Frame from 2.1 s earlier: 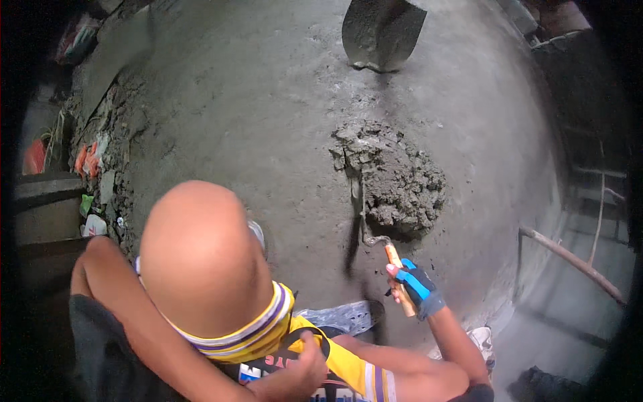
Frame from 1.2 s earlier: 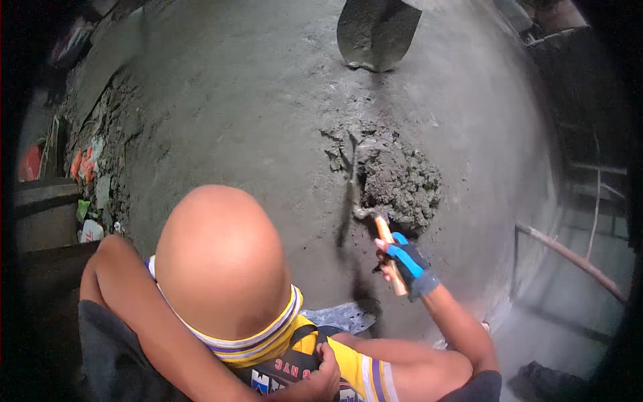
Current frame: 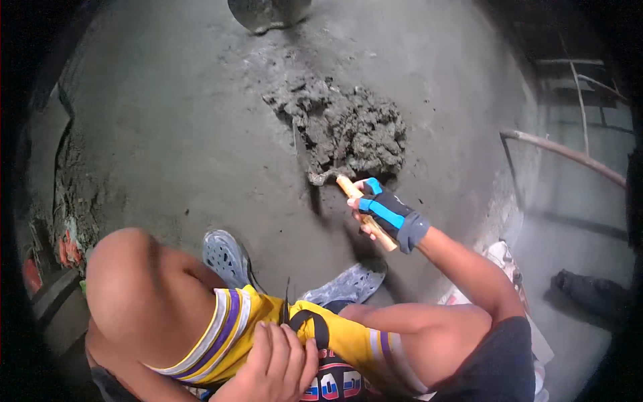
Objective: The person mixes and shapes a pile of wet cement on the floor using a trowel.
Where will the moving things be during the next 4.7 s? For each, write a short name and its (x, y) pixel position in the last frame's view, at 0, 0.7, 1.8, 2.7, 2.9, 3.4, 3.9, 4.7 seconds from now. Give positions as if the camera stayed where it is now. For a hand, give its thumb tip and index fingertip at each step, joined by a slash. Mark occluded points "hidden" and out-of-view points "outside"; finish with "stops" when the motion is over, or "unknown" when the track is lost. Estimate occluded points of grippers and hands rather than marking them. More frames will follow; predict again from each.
pointed trowel with orange handle: (318, 175) (281, 132) (382, 139) (383, 142) (389, 176) (404, 139) (394, 145) (406, 155)
left hand: (290, 375)/(310, 333) (306, 389)/(328, 351) unknown
right hand: (350, 202)/(352, 193) (301, 159)/(311, 159) (415, 180)/(421, 177) (418, 182)/(425, 182) (438, 217)/(445, 217) (454, 182)/(461, 175) (436, 171)/(451, 174) (452, 182)/(467, 189)

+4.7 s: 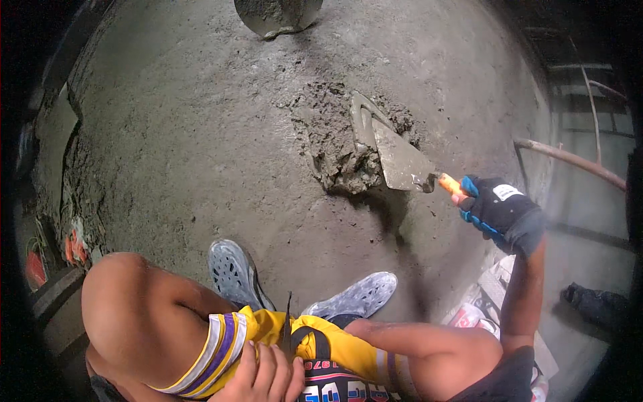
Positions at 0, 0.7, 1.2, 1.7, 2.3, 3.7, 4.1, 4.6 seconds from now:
pointed trowel with orange handle: (411, 169) (526, 112) (538, 123) (510, 118) (404, 184) (386, 175) (383, 178) (428, 191)
left hand: (258, 372)/(292, 351) (278, 364)/(293, 351) (232, 368)/(284, 360) (192, 358)/(286, 360) (177, 329)/(271, 350) (182, 366)/(240, 324) (153, 354)/(237, 325) (134, 350)/(228, 320)
right hand: (459, 197)/(475, 204) (490, 210)/(485, 198) (503, 177)/(509, 177) (525, 184)/(519, 178) (385, 317)/(393, 310) (391, 251)/(404, 228) (385, 271)/(399, 249) (384, 311)/(398, 292)

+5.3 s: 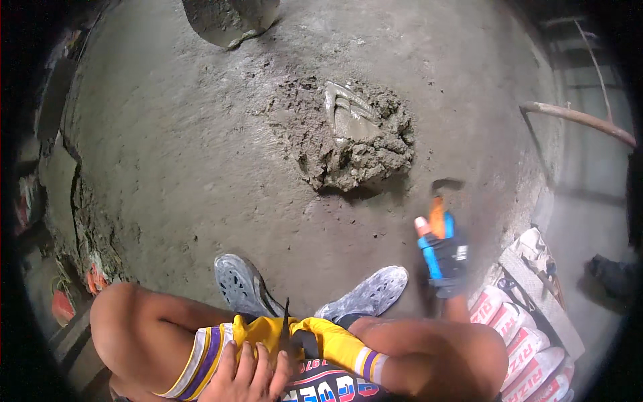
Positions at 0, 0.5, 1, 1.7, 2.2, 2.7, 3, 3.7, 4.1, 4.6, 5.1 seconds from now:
pointed trowel with orange handle: (445, 166) (487, 165) (402, 168) (391, 161) (415, 143) (392, 187) (404, 147) (388, 158) (403, 215) (413, 212) (388, 155)
left hand: (152, 378)/(241, 337) (126, 401)/(233, 332) (167, 382)/(249, 339) (181, 374)/(253, 339) (196, 374)/(252, 340) (221, 379)/(255, 344) (198, 375)/(252, 343) (171, 362)/(252, 337) (152, 361)/(246, 339) (151, 360)/(252, 338) (136, 360)/(246, 338)
right hand: (424, 221)/(438, 228) (430, 212)/(443, 217) (400, 239)/(413, 242) (395, 230)/(409, 237) (405, 225)/(418, 227) (393, 254)/(404, 257) (400, 230)/(416, 233) (394, 240)/(408, 241) (392, 287)/(408, 280) (406, 273)/(419, 269) (404, 234)/(419, 236)

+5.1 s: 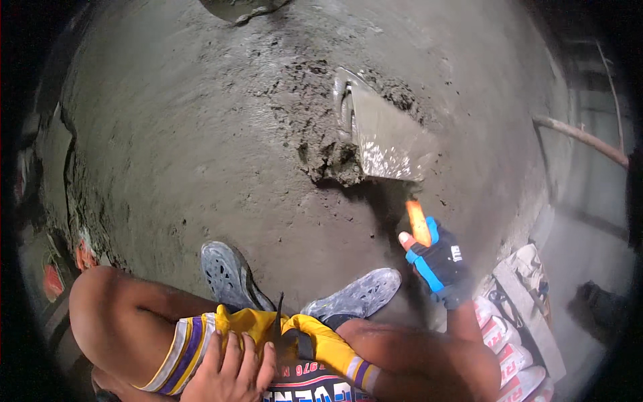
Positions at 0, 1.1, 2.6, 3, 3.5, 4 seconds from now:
pointed trowel with orange handle: (395, 154) (409, 188) (443, 246) (416, 194) (440, 196) (445, 215)
left hand: (115, 356)/(228, 336) (258, 392)/(227, 323) (243, 385)/(262, 357) (254, 401)/(275, 371) (250, 396)/(264, 365) (256, 396)/(271, 362)
right hand: (403, 240)/(418, 243) (414, 272)/(425, 273) outside/(384, 366) (440, 292)/(438, 280) (446, 296)/(460, 302) (447, 306)/(459, 306)

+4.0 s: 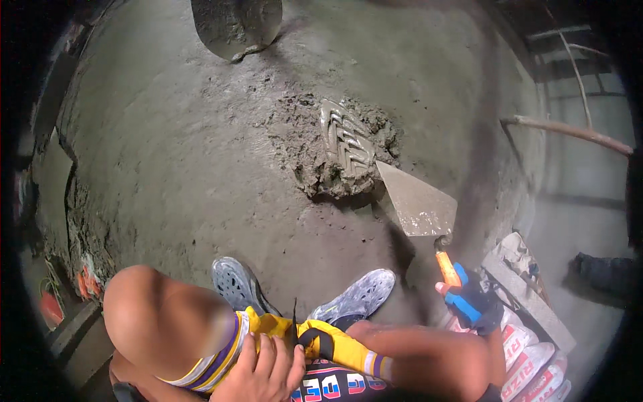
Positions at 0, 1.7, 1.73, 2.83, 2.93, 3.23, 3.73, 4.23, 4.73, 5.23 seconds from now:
pointed trowel with orange handle: (424, 213) (409, 204) (410, 199) (421, 190) (418, 193) (426, 201) (425, 201) (427, 199) (426, 200) (423, 203)
left hand: (281, 382)/(292, 346) (264, 378)/(302, 371) (266, 377)/(303, 371) (298, 392)/(298, 363) (297, 397)/(297, 364) outside/(293, 361) (298, 381)/(298, 361) (295, 401)/(293, 364) (241, 381)/(274, 354) (298, 383)/(299, 361)
right hand: (438, 289)/(449, 289) (366, 343)/(360, 321) (398, 313)/(397, 302) (445, 263)/(456, 261) (442, 264)/(453, 265) (421, 301)/(434, 299) (438, 278)/(445, 282) (445, 266)/(448, 268) (448, 282)/(439, 278) (423, 299)/(418, 297)

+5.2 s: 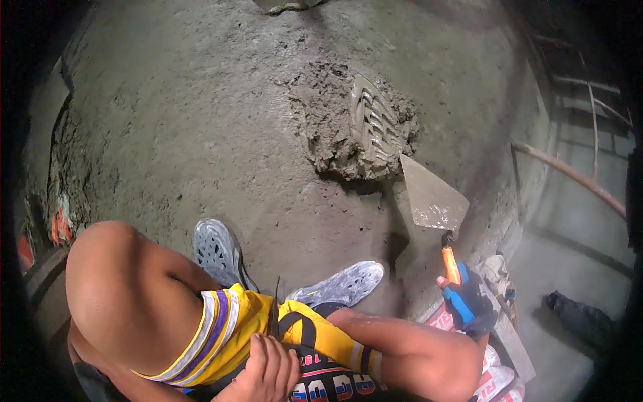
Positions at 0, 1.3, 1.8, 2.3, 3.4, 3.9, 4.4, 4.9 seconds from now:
pointed trowel with orange handle: (437, 205) (434, 209) (466, 196) (434, 207) (538, 206) (417, 186) (414, 200) (417, 193)
left hand: (280, 373)/(283, 350) (269, 400)/(282, 346) (241, 389)/(285, 348) (279, 373)/(282, 348) (274, 374)/(280, 350) (271, 370)/(276, 345) stops
right hand: (419, 301)/(414, 298) (420, 296)/(425, 288) (433, 288)/(442, 271) (383, 349)/(381, 294) (445, 293)/(449, 291) (419, 258)/(428, 263) (413, 268)/(425, 274) (414, 274)/(427, 280)

